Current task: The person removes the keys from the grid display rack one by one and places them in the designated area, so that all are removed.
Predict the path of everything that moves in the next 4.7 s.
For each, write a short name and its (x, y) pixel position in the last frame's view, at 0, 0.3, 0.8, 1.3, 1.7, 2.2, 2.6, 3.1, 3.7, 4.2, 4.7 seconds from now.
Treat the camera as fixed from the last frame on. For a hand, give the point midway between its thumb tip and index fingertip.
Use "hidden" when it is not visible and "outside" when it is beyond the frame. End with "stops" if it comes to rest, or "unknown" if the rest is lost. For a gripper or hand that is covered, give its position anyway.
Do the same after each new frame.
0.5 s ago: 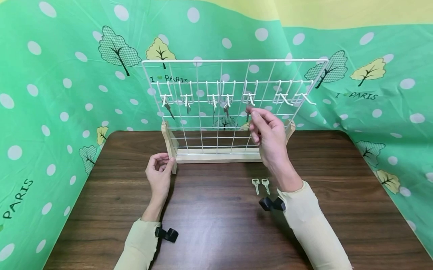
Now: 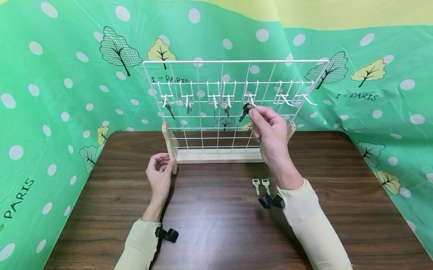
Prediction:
silver key on a small ring: (245, 112) (249, 112) (252, 117) (253, 118) (253, 120) (252, 123) (251, 126) (249, 131) (248, 138) (246, 142) (246, 147)
right hand: (257, 110) (259, 106) (260, 109) (261, 111) (262, 112) (262, 114) (260, 118) (259, 124) (257, 130) (254, 135) (253, 140)

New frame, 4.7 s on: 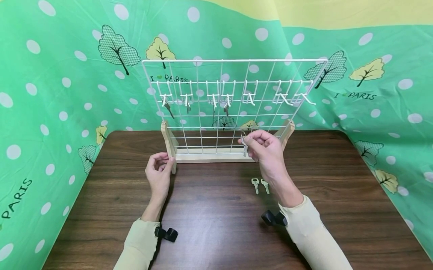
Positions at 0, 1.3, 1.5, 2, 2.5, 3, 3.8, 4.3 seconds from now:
silver key on a small ring: (245, 146) (242, 164) (240, 165) (241, 172) (240, 178) (241, 182) (244, 185) (243, 186)
right hand: (253, 140) (250, 159) (249, 161) (250, 169) (250, 176) (252, 180) stops

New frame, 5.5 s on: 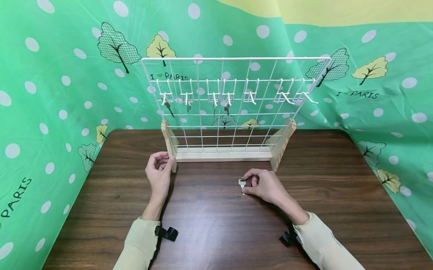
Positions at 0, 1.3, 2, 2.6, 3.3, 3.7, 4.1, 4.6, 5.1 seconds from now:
right hand: (250, 187) (253, 185) (256, 176) (255, 155) (253, 133) (251, 124) (245, 116) (239, 111) (238, 108)

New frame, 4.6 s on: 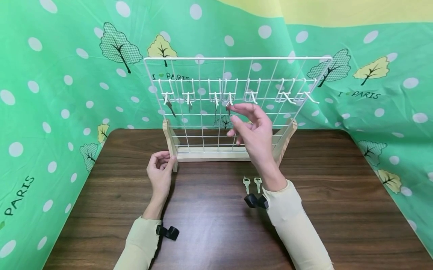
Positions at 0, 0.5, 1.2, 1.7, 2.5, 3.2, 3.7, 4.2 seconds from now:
silver key on a small ring: (229, 109) (227, 109) (226, 113) (226, 115) (229, 122) (230, 129) (230, 140) (234, 147)
right hand: (240, 111) (239, 108) (237, 103) (238, 106) (240, 112) (242, 122) (242, 132) (246, 140)

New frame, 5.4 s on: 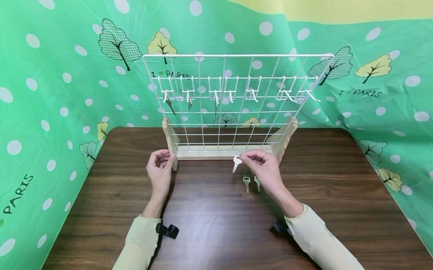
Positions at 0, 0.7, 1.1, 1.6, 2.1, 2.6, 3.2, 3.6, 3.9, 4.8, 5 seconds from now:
silver key on a small ring: (236, 164) (235, 173) (235, 174) (235, 177) (235, 179) (236, 180) (236, 183) stops
right hand: (248, 158) (246, 168) (245, 170) (245, 172) (244, 175) (245, 175) (245, 177) (245, 178) (244, 179) (242, 182) (242, 181)

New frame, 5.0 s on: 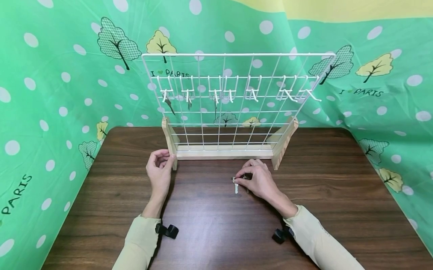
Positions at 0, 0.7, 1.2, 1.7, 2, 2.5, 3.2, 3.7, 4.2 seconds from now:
right hand: (242, 181) (242, 180) (242, 179) (242, 173) (242, 169) (241, 160) (239, 142) (236, 125) (229, 111)

